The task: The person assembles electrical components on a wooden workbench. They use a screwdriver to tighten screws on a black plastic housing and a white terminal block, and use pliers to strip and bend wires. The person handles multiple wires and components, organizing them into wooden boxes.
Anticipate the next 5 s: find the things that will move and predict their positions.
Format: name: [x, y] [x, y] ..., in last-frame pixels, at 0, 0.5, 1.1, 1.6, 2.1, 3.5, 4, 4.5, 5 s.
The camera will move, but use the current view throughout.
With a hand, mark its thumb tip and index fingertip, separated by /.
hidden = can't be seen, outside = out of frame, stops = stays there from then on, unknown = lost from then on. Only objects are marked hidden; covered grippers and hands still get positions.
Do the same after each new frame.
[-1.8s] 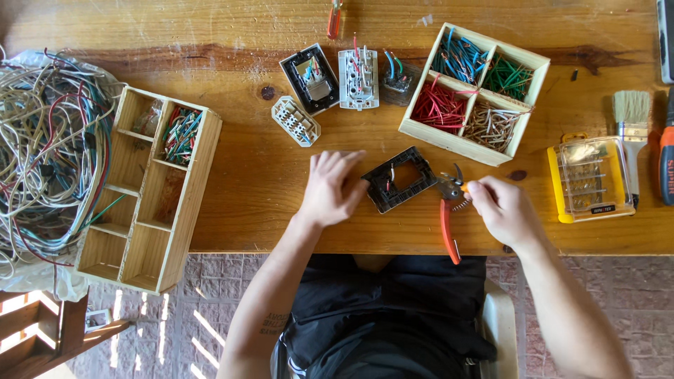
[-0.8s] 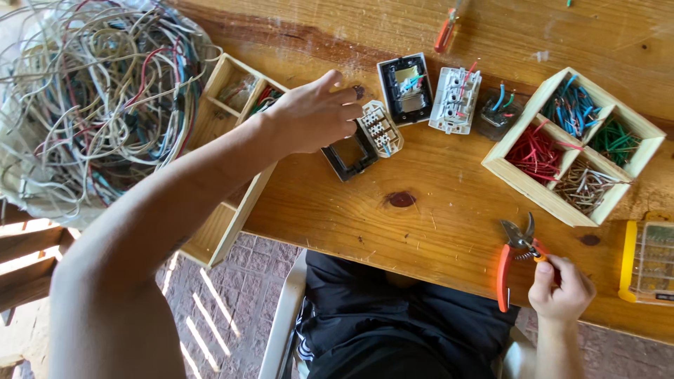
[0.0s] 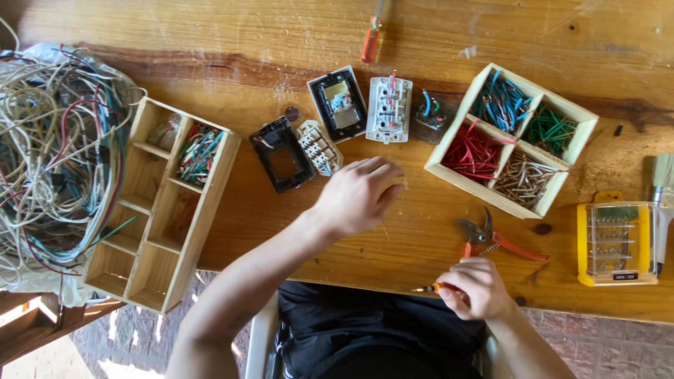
red and orange precision screwdriver: [443, 288] [456, 280] [453, 277] [459, 257] [460, 239] [451, 249] [451, 247] [450, 246] [447, 240]
dark translucent socket module: [432, 119] [432, 119] [426, 126] [415, 193] [414, 218] stops
short green wire piece: [436, 106] [436, 106] [429, 122] [413, 192] [412, 219] stops
short blue wire piece: [427, 103] [427, 103] [411, 151] [398, 192] [403, 218] stops
left hand: [400, 186]/[400, 179] [426, 149]/[418, 111] [421, 135]/[412, 91] [415, 201]/[409, 170] [410, 229]/[418, 207] [414, 235]/[416, 217] stops
right hand: [440, 289]/[441, 285] [456, 280]/[451, 281] [453, 277]/[450, 276] [459, 258]/[448, 249] [457, 245]/[458, 232] [439, 248]/[444, 239] [436, 243]/[441, 234] [439, 241]/[441, 237] [438, 236]/[441, 232]

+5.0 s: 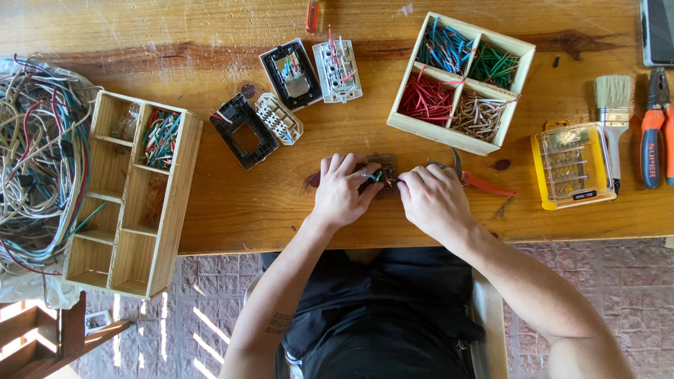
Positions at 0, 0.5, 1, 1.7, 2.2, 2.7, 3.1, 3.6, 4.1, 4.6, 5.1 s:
red and orange precision screwdriver: [410, 185] [406, 185] [407, 184] [409, 184] [406, 192] [404, 201] [404, 201] [439, 169] [430, 181] [421, 177] [421, 179]
short red wire piece: [390, 181] [390, 181] [390, 181] [390, 181] [382, 177] [421, 104] hidden hidden hidden hidden hidden
right hand: [402, 184]/[405, 181] [397, 185]/[400, 183] [398, 181]/[400, 181] [398, 181]/[402, 176] [388, 178]/[387, 175] [428, 114]/[425, 112] [396, 198]/[421, 204] [439, 182]/[448, 176] [439, 191]/[443, 179] [432, 186]/[433, 174] [425, 188]/[424, 176]

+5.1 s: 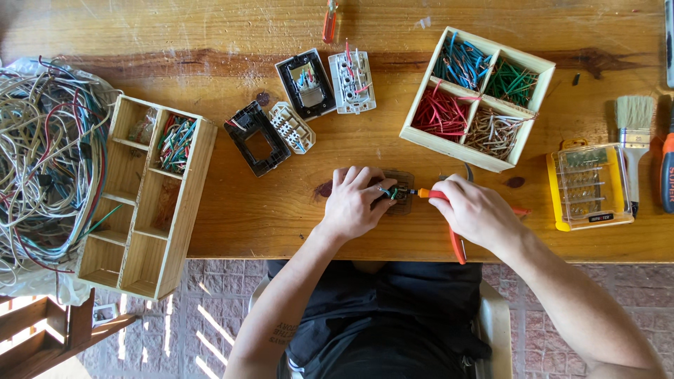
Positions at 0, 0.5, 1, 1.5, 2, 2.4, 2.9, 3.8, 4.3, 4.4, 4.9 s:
short green wire piece: [392, 194] [392, 194] [392, 194] [392, 194] [392, 194] [392, 194] [392, 194] [390, 198] [402, 181] [416, 168] [531, 77]
right hand: [435, 204]/[435, 191] [433, 201]/[433, 190] [436, 196]/[434, 189] [431, 198]/[431, 190] [430, 199]/[430, 191] [427, 198]/[427, 189] [427, 199]/[425, 189] [394, 192]/[391, 184] [402, 183]/[396, 180] [415, 174]/[410, 170] [533, 85]/[533, 81]

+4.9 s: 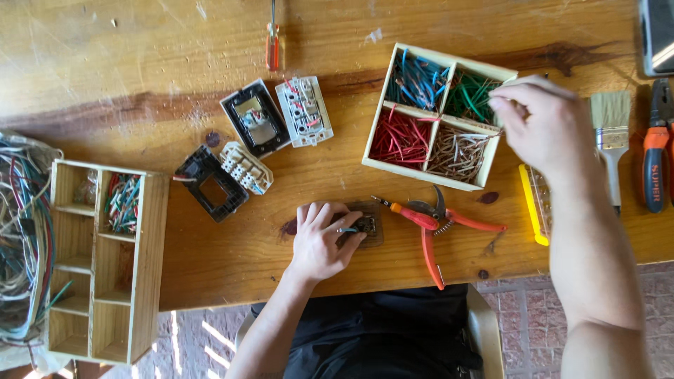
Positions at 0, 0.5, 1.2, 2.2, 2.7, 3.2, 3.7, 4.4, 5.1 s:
red and orange precision screwdriver: [409, 214] [409, 214] [404, 217] [398, 242] [401, 231] stops
four-compartment wooden box of sorted wires: [440, 116] [436, 109] [431, 100] stops
short blue wire piece: [349, 230] [349, 230] [349, 230] [363, 230] stops
left hand: [364, 232]/[359, 213] [363, 231]/[360, 213] [359, 235]/[355, 210] [363, 244]/[347, 201] [366, 241]/[350, 199] stops
right hand: [494, 101]/[494, 96] [490, 153]/[489, 133] [405, 229]/[410, 214] [395, 252]/[401, 241] [399, 239]/[405, 230] [395, 241]/[399, 232] [398, 234]/[404, 230] [393, 233]/[400, 229] [388, 236]/[393, 228]

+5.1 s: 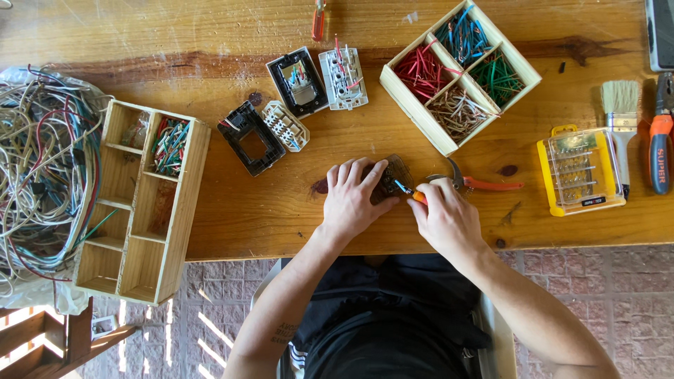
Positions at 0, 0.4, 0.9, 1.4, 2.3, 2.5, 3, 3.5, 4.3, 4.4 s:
red and orange precision screwdriver: [422, 199] [421, 198] [421, 199] [434, 185] [428, 186] stops
dark translucent socket module: [391, 178] [390, 178] [390, 179] [385, 173] [388, 175] [389, 176] [382, 168] [377, 170] [391, 95] [391, 88]
four-compartment wooden box of sorted wires: [462, 75] [462, 75] [462, 75] [462, 75] [462, 75] [462, 75] [462, 75] [462, 75] [485, 80] [488, 79]
short blue wire piece: [400, 186] [400, 186] [400, 186] [400, 186] [468, 58] [482, 32] hidden hidden hidden hidden
left hand: [395, 204]/[384, 162] [394, 204]/[385, 163] [394, 202]/[385, 162] [392, 195]/[373, 159] [391, 198]/[379, 160] [391, 198]/[382, 158] [387, 188]/[370, 157] [375, 185]/[371, 161] [379, 118]/[382, 87] [383, 113]/[384, 78]
right hand: [414, 200]/[420, 192] [411, 201]/[414, 189] [410, 194]/[413, 179] [422, 184]/[426, 174] [457, 78]/[460, 81] [480, 54]/[496, 33] [439, 168]/[439, 158] [412, 155]/[412, 144] [441, 122]/[454, 125] [442, 121]/[456, 122]

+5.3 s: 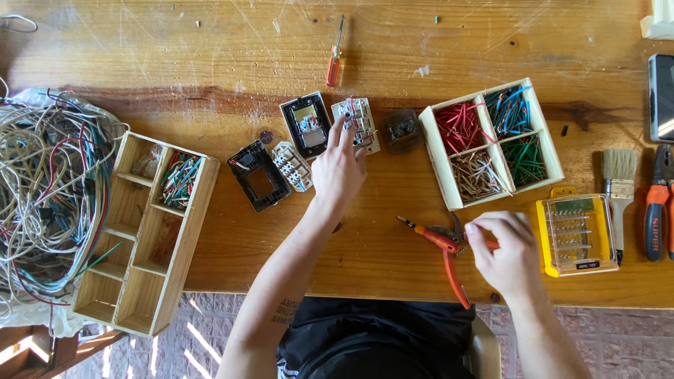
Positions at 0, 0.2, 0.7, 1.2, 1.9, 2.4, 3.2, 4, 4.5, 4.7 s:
red and orange precision screwdriver: [430, 235] [430, 235] [439, 231] [440, 252] [411, 258] [414, 248] [421, 239] [422, 239] [431, 230] [439, 244]
white rectangular terminal block: [356, 126] [368, 142] [373, 217] [372, 232] [373, 233] [382, 225] [387, 218] stops
left hand: [362, 150]/[354, 128] [375, 166]/[366, 144] [378, 242]/[372, 222] [383, 260]/[370, 252] [372, 257]/[375, 252] [377, 252]/[374, 219] [389, 246]/[378, 213] stops
right hand: [470, 223]/[472, 225] [450, 238]/[451, 239] [436, 237]/[444, 228] [434, 254]/[441, 248] [413, 263]/[413, 257] [412, 256]/[413, 246] [419, 245]/[417, 236] [414, 247]/[414, 234] [426, 236]/[422, 227] [418, 249]/[419, 232]

